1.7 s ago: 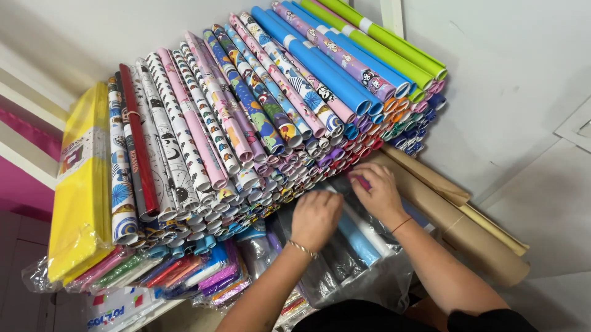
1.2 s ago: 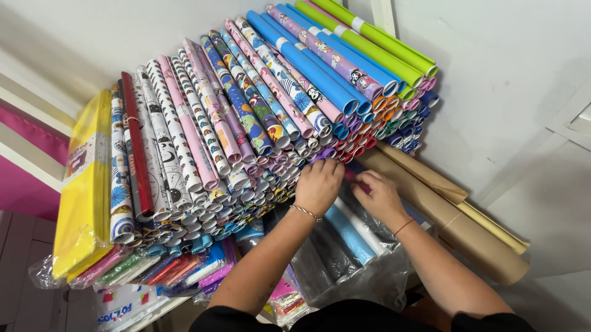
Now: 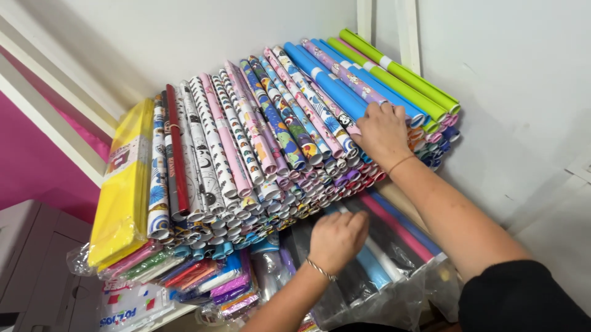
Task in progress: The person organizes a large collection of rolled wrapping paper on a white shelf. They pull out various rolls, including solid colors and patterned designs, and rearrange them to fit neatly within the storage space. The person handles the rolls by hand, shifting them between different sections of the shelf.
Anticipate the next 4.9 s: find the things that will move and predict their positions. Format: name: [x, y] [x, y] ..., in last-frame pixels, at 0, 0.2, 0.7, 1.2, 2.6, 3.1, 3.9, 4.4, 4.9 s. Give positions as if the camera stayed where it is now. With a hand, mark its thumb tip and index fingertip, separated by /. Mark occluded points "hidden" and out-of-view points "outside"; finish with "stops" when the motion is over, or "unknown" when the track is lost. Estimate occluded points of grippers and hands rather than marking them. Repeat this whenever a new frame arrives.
pink cartoon character roll: [327, 101] [328, 101] [315, 85] [257, 109] stops
pair of pink and blue-white patterned rolls: [308, 101] [308, 101] [308, 101] [308, 101] [308, 98] [308, 91] [230, 125] stops
left hand: [367, 220]/[363, 218] [361, 226]/[356, 224] [338, 241]/[334, 240] [310, 249]/[309, 247] [311, 261]/[309, 257] [310, 266]/[309, 262] [300, 270]/[300, 265] [321, 267]/[319, 263] [316, 267]/[315, 264]
right hand: [352, 135]/[363, 129] [349, 134]/[362, 130] [357, 111]/[366, 101] [297, 147]/[301, 133] [326, 138]/[334, 133] [334, 139]/[335, 115] [236, 175]/[254, 143] [387, 112]/[399, 100] [387, 103]/[388, 91]

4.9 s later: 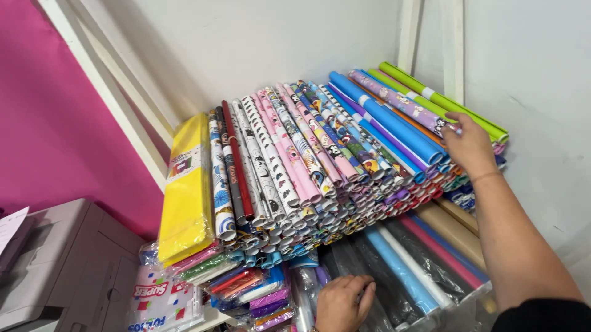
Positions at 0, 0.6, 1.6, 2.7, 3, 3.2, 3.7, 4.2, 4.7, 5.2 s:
lilac cartoon character roll: [402, 102] [283, 138] [273, 154] stops
left hand: [373, 284]/[370, 281] [361, 285]/[359, 281] [409, 280]/[402, 277] [403, 186]/[382, 167] [397, 177]/[385, 163] [395, 168]/[388, 162] [394, 178]/[387, 169] [398, 180]/[392, 166] [392, 172]/[390, 165] [394, 174]/[393, 166]
right hand: [444, 130]/[443, 119] [317, 171]/[323, 158] [393, 215]/[392, 211] [422, 163]/[418, 147] [407, 171]/[400, 158] [444, 162]/[428, 153] [413, 210]/[411, 204] [408, 204]/[411, 196] [393, 211]/[402, 203] [408, 212]/[412, 206]

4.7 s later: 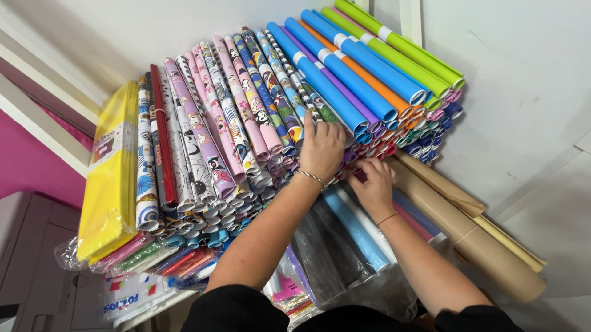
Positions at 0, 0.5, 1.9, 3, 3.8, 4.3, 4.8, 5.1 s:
pair of glossy purple rolls: hidden hidden [354, 169] [380, 205] [424, 240] [421, 250] [418, 261] [416, 267]
left hand: [337, 134]/[335, 126] [339, 136]/[339, 127] [337, 131]/[337, 121] [336, 128]/[334, 128] [337, 128]/[335, 125] [363, 199]/[353, 195] [355, 180]/[352, 173] [357, 165]/[352, 156]
right hand: [345, 174]/[353, 166] [363, 172]/[366, 166] [341, 167]/[350, 162] [464, 246]/[446, 241] [481, 331]/[461, 273] unknown

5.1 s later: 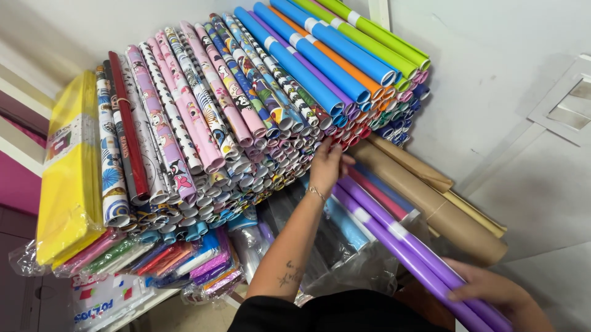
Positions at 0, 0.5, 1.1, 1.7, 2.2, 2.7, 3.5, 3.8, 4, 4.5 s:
pair of glossy purple rolls: [399, 238] [355, 199] [355, 209] stops
glossy magenta-purple roll: hidden hidden [343, 145] [361, 165] [403, 196] [454, 249] [370, 198] [331, 181] stops
left hand: [339, 145]/[333, 137] [332, 133]/[337, 137] [339, 132]/[340, 136] [376, 201]/[378, 196] [330, 151]/[331, 138] [328, 158]/[330, 147] [339, 217]/[334, 213] [312, 237]/[310, 235] [310, 240]/[308, 238] [317, 235]/[316, 232]
right hand: [446, 297]/[425, 264] [371, 217]/[379, 192] [366, 171]/[367, 162] [383, 176]/[374, 159] [461, 253]/[441, 219] [549, 318]/[525, 288] [357, 172]/[355, 168] [332, 137]/[330, 137] [334, 139]/[332, 137] [267, 100]/[266, 88]

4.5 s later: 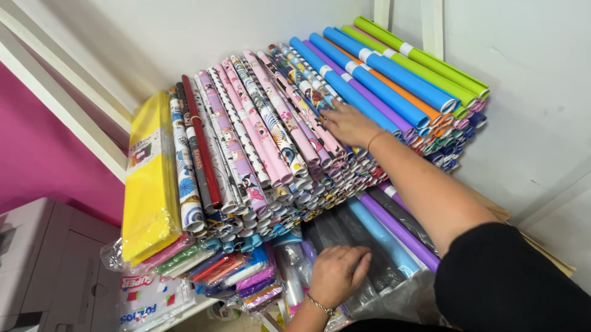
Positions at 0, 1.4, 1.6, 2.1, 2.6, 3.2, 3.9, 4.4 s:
violet roll with white band: [356, 87] [356, 87] [356, 87] [356, 87] [356, 87] [400, 70] [306, 108] [313, 112]
left hand: [369, 257]/[367, 253] [351, 261]/[349, 259] [363, 259]/[362, 256] [382, 184]/[387, 154] [411, 168]/[404, 164] [418, 175]/[417, 167] [364, 169]/[347, 161] [369, 177]/[353, 167]
right hand: [321, 123]/[318, 111] [348, 96]/[335, 89] [372, 125]/[366, 109] [438, 121]/[426, 109] [411, 130]/[408, 116] [475, 138]/[470, 122] [402, 119]/[399, 100] [426, 134]/[421, 127]

